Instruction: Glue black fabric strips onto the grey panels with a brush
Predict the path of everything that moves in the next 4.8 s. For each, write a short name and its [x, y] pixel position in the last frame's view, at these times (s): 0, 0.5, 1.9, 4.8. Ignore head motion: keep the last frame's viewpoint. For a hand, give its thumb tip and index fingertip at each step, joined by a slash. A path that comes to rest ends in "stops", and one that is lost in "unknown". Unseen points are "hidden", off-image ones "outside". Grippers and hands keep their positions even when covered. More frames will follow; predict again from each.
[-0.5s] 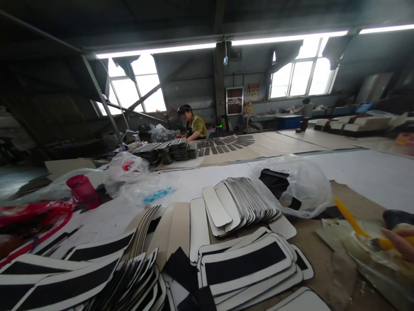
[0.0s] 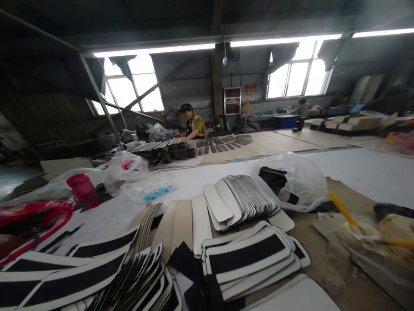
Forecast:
long grey panel: [294, 296] outside outside outside

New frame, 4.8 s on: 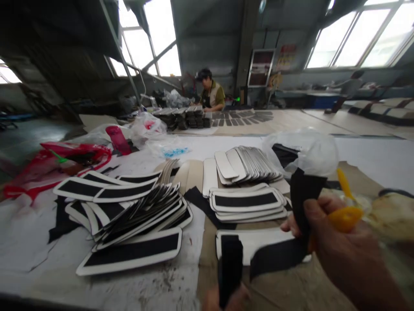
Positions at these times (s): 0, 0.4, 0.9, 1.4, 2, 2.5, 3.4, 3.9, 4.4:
yellow-handled glue brush: [333, 225] [286, 240] [239, 235] [238, 236] [299, 234] [288, 233] [302, 230] [316, 245] [333, 262]
long grey panel: [262, 244] [262, 244] [263, 244] [265, 248] [256, 251] [251, 252] [253, 251] [255, 251] [273, 248]
black fabric strip: [292, 246] [285, 264] [253, 253] [253, 253] [254, 246] [252, 246] [254, 245] [256, 245] [269, 243]
bunch of black fabric strips: [230, 268] [199, 250] [205, 239] [207, 239] [208, 239] [209, 236] [210, 235] [210, 237] [206, 243]
left hand: [240, 256]/[240, 268] [215, 240]/[214, 249] [220, 237]/[214, 256] unknown
right hand: [303, 204]/[299, 215] [268, 244]/[279, 261] [233, 238]/[238, 245] [233, 238]/[237, 245] [289, 237]/[296, 244] [285, 238]/[290, 238] [295, 234]/[304, 232] [307, 238]/[303, 240] [301, 233]/[321, 252]

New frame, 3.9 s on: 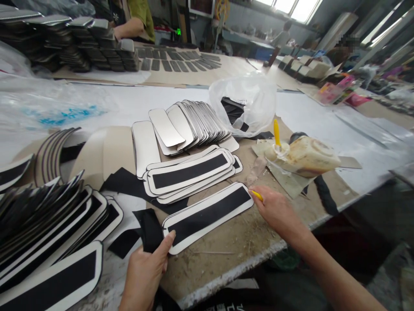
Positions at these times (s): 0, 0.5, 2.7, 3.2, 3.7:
yellow-handled glue brush: [257, 196] [272, 212] [277, 213] [278, 220] [276, 216]
long grey panel: [208, 218] [225, 210] [204, 223] [205, 227] [209, 222]
black fabric strip: [208, 218] [221, 214] [207, 228] [209, 232] [212, 227]
bunch of black fabric strips: [151, 235] [146, 244] hidden hidden [130, 257]
left hand: [175, 230]/[161, 264] [170, 235]/[164, 232] unknown
right hand: [252, 193]/[248, 194] [249, 194]/[263, 205] [256, 191]/[260, 200] [264, 192]/[266, 199] [265, 183]/[265, 202]

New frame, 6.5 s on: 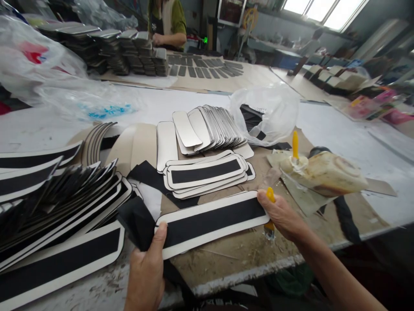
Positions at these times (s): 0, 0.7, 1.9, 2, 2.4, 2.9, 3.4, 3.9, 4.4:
yellow-handled glue brush: [270, 213] [272, 213] [230, 230] [229, 230] [234, 223] [240, 208] [269, 216] [269, 216] [270, 225]
long grey panel: [213, 223] [217, 224] [228, 260] [228, 259] [225, 252] [222, 246] [207, 233] [213, 232] [208, 226]
black fabric strip: [213, 223] [217, 224] [228, 260] [228, 259] [225, 252] [222, 245] [207, 233] [213, 232] [208, 226]
bunch of black fabric strips: [140, 226] [133, 231] [141, 235] [139, 233] [138, 232] [134, 231] [127, 234] [136, 230] [135, 229]
left hand: [165, 225]/[163, 216] [154, 224]/[153, 213] [161, 232]/[163, 218] [162, 231]/[164, 216] [161, 227]/[159, 217] [158, 224]/[153, 216] [153, 224]/[151, 216] [161, 228]/[158, 217] [158, 225]/[157, 217]
right hand: [255, 193]/[258, 208] [254, 201]/[260, 213] [216, 250]/[232, 242] [216, 249]/[231, 242] [221, 244]/[234, 236] [228, 219]/[240, 224] [244, 210]/[248, 217] [251, 204]/[254, 214] [249, 207]/[250, 217]

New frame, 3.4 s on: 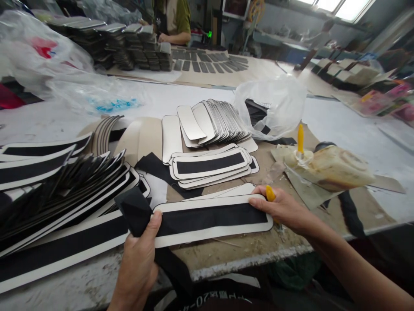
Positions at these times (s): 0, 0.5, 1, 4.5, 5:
yellow-handled glue brush: [273, 204] [273, 204] [274, 212] [329, 145] [340, 148]
bunch of black fabric strips: [137, 216] [145, 214] [144, 213] hidden hidden
left hand: [161, 209]/[159, 202] [168, 213]/[165, 204] [165, 211]/[164, 203] unknown
right hand: [249, 198]/[252, 205] [255, 192]/[258, 203] [253, 195]/[254, 206] [323, 140]/[324, 145] [327, 144]/[329, 147]

